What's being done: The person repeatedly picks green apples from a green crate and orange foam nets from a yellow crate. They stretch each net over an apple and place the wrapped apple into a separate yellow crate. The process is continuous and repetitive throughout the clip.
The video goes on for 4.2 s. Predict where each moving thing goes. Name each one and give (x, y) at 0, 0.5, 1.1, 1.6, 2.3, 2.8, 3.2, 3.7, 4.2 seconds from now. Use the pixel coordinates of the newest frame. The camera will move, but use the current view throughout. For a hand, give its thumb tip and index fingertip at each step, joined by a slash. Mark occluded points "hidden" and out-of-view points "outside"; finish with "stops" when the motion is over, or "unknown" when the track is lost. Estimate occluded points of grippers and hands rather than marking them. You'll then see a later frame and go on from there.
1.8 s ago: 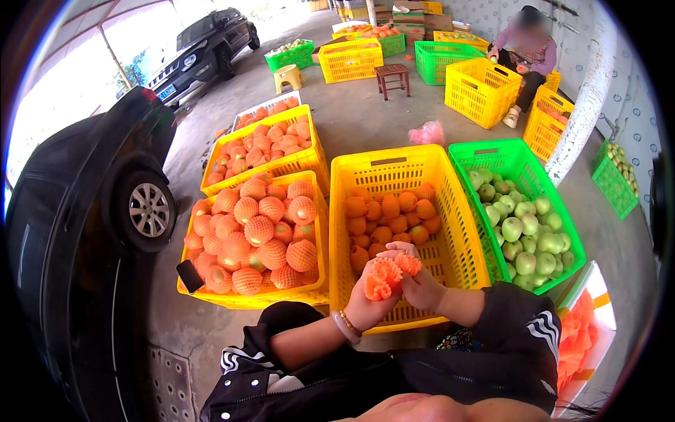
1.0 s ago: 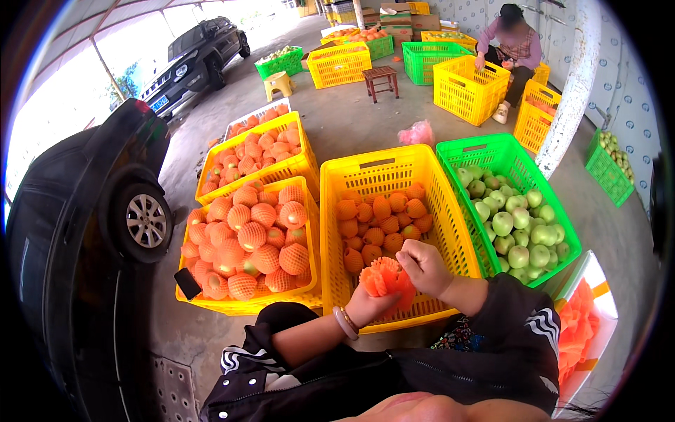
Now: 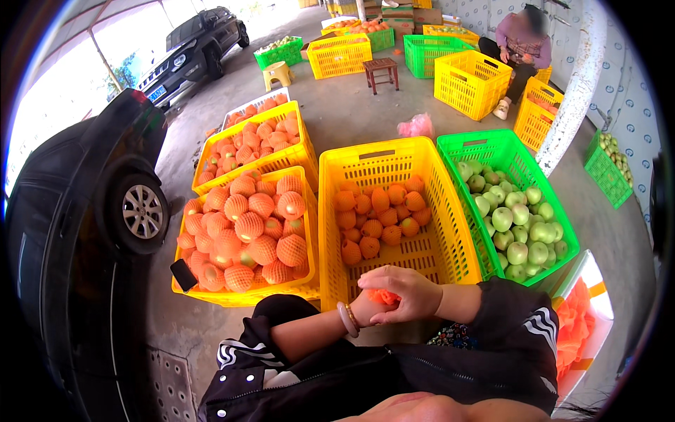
orange foam net: (384, 298) (403, 290) (389, 259) (413, 257) (576, 302) hidden hidden hidden hidden
orange foam net: (351, 253) (351, 253) (351, 253) (351, 253) (351, 253) (351, 253) (351, 253) (351, 253) (357, 271)
left hand: (403, 308)/(412, 289) (409, 317)/(419, 302) (404, 284)/(400, 264) (407, 292)/(388, 261) (401, 292)/(403, 275) (406, 309)/(407, 295) (379, 325)/(382, 308) (362, 323)/(366, 306) (359, 309)/(363, 305)
right hand: (377, 317)/(368, 283) (393, 281)/(390, 275) (403, 268)/(407, 215) (417, 246)/(413, 230) (589, 289)/(579, 282) (522, 210)/(523, 203) (427, 246)/(424, 237) (365, 261)/(357, 244) (360, 275)/(358, 264)

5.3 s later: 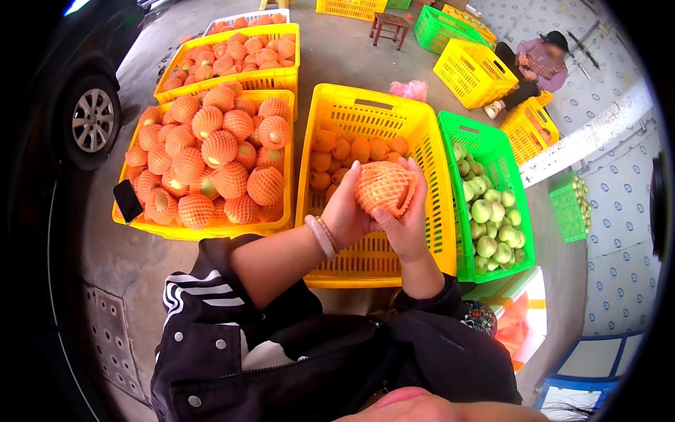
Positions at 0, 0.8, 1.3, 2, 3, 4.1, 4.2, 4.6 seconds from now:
orange foam net: (384, 188) (421, 220) (423, 221) hidden (397, 243) (410, 194) (457, 179) (521, 301)
green apple: (382, 189) (385, 215) (409, 214) (461, 170) hidden hidden hidden hidden
left hand: (356, 162)/(393, 169) (380, 185)/(400, 200) (387, 206)/(404, 219) (384, 247)/(380, 243) (396, 267)/(409, 246) (388, 259)/(386, 233) (381, 256)/(379, 234) (372, 259)/(372, 251)
right hand: (378, 209)/(410, 165) (423, 198)/(426, 188) (403, 235)/(415, 193) (458, 171)/(469, 165) (378, 250)/(388, 232) (408, 193)/(393, 188) (462, 171)/(446, 167) (534, 276)/(529, 280)

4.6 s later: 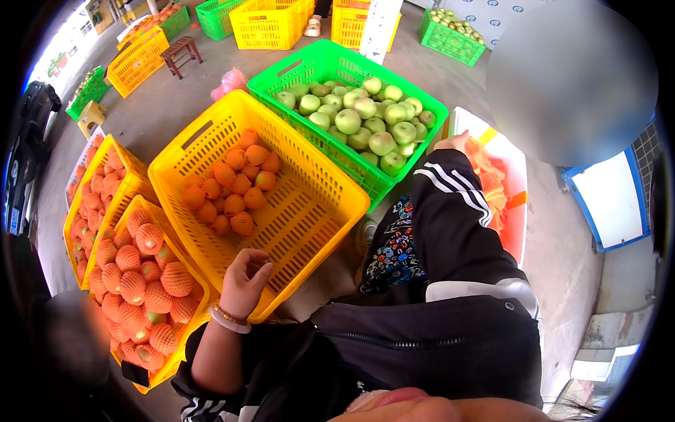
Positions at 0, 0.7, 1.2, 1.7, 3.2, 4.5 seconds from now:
orange foam net: (254, 198) (254, 198) (254, 198) (249, 218) (204, 261) (192, 260)
green apple: hidden hidden hidden (263, 215) (252, 242) (374, 102)
left hand: (271, 266)/(267, 259) (231, 388)/(276, 369) (176, 300)/(204, 295) (170, 287)/(187, 281) (259, 242)/(231, 215) (211, 243)/(212, 248)
right hand: (453, 120)/(453, 126) (276, 180)/(271, 176) (260, 203)/(251, 190) (270, 222)/(258, 203) (260, 221)/(240, 236) (371, 90)/(380, 90)

